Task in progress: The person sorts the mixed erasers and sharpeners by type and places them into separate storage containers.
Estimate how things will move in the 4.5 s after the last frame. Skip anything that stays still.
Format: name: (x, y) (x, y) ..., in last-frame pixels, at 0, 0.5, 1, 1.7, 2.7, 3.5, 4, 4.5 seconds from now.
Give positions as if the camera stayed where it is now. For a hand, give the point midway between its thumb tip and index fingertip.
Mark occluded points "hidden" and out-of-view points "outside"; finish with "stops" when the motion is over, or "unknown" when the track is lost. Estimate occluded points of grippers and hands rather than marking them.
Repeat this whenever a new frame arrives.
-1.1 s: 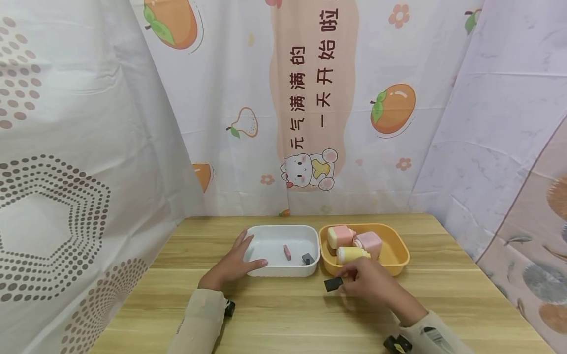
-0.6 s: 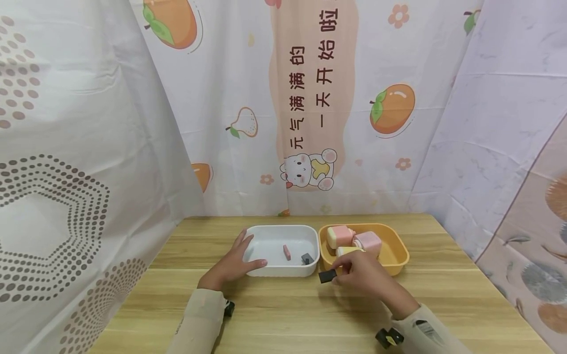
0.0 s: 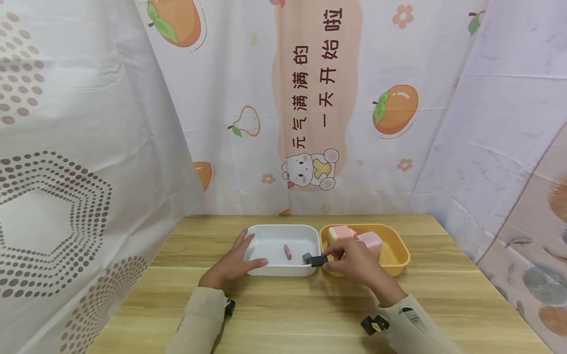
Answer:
black rectangular eraser: (319, 261) (311, 253) (301, 247) (300, 248) (304, 249) (306, 251) (306, 249) (307, 259)
right hand: (322, 266) (313, 258) (303, 251) stops

